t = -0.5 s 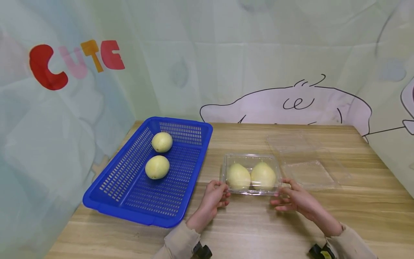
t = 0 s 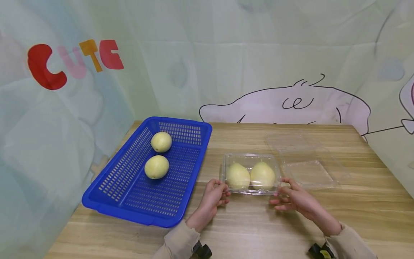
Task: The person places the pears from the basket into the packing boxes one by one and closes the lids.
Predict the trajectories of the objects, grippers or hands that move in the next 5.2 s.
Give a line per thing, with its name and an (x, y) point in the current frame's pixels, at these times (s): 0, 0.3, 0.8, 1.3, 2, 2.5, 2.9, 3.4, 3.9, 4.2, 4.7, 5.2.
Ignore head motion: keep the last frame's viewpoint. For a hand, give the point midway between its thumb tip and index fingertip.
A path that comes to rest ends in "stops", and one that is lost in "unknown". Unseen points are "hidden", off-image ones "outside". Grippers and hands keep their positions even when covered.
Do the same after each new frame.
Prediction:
left hand: (218, 185) (218, 185) (218, 185) (218, 184) (218, 185) (218, 184) (217, 184) (214, 180) (208, 173) (207, 170) (208, 164) (219, 160)

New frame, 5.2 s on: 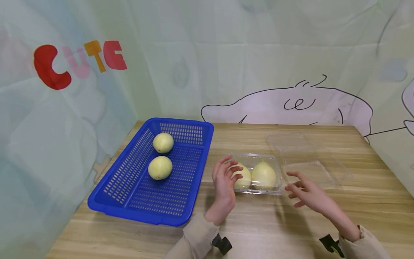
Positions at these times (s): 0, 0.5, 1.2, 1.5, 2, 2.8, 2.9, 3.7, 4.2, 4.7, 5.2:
left hand: (223, 160) (230, 158) (224, 159) (216, 157) (194, 149) (157, 154) (150, 153) (107, 158) (89, 166) (89, 170) (90, 173)
right hand: (277, 178) (276, 177) (270, 172) (269, 172) (268, 170) (260, 165) (259, 165) (250, 163) (246, 161) (238, 156) (228, 149)

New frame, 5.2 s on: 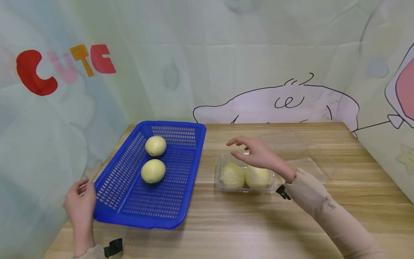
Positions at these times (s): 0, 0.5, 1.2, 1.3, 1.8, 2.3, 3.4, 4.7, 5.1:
left hand: (80, 180) (87, 180) (93, 181) (95, 181) (99, 179) stops
right hand: (221, 149) (209, 147) (195, 146) (191, 147) (180, 149) (166, 153) (143, 165) (140, 172) (142, 175)

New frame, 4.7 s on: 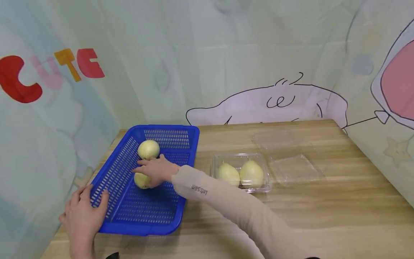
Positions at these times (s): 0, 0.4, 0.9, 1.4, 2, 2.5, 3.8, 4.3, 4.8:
pale yellow pear: (146, 178) (145, 178) (148, 182) (152, 183) (153, 184) (156, 184) (163, 179) (165, 177) (165, 177)
right hand: (133, 178) (135, 181) (141, 181) (145, 182) (146, 183) (149, 184) (157, 179) (158, 178) (160, 176)

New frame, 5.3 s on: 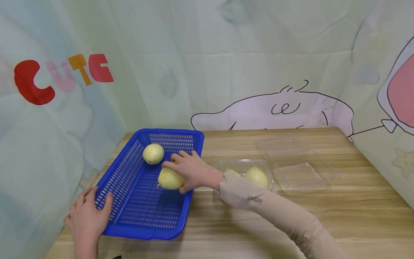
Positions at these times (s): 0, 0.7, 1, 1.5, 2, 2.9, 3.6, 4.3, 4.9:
pale yellow pear: (171, 178) (176, 171) (182, 168) (192, 169) (204, 169) (227, 167) (243, 166) (258, 167) (276, 164)
right hand: (165, 178) (169, 172) (175, 170) (185, 171) (197, 171) (218, 169) (233, 167) (249, 167) (264, 164)

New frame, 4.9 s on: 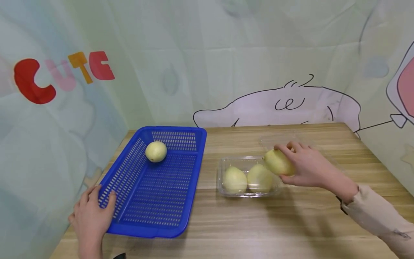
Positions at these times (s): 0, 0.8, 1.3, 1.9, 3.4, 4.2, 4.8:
pale yellow pear: (280, 162) (295, 160) (297, 161) (298, 166) (296, 170) stops
right hand: (268, 162) (285, 159) (287, 161) (288, 164) (285, 167) (284, 164) (273, 162)

